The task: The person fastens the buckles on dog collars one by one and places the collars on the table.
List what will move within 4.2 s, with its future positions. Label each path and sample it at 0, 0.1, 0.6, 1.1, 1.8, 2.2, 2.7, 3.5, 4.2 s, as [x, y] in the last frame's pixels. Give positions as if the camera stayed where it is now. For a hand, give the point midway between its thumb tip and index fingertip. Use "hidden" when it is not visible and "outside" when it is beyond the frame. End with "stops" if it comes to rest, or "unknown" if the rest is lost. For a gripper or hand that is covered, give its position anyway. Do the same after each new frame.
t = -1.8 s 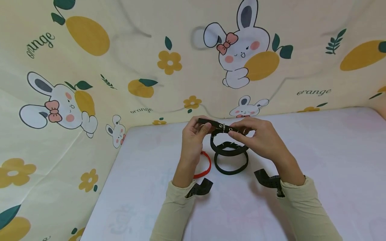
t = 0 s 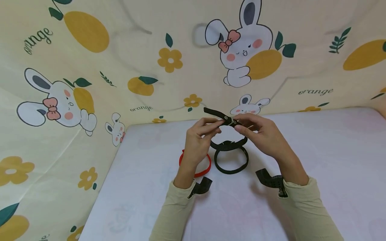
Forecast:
black dog collar with metal buckle: [229, 135] [228, 135] [228, 133] [225, 130] [225, 133] [220, 137] [223, 140] [220, 137] [229, 132]
left hand: [225, 126] [224, 125] [219, 123] [215, 120] [217, 121] [225, 128] [228, 129] [223, 125] [217, 125]
right hand: [237, 124] [237, 124] [242, 120] [241, 122] [241, 129] [238, 127] [234, 128] [231, 129] [238, 120]

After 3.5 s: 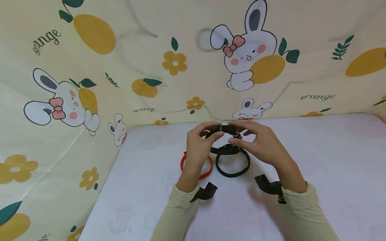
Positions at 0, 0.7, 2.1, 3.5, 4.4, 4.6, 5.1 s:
black dog collar with metal buckle: [223, 139] [232, 135] [233, 134] [231, 135] [220, 137] [217, 135] [211, 134]
left hand: [226, 128] [220, 128] [220, 126] [215, 124] [210, 136] [207, 134] [202, 133]
right hand: [233, 132] [241, 124] [246, 121] [247, 135] [233, 136] [230, 135] [222, 133]

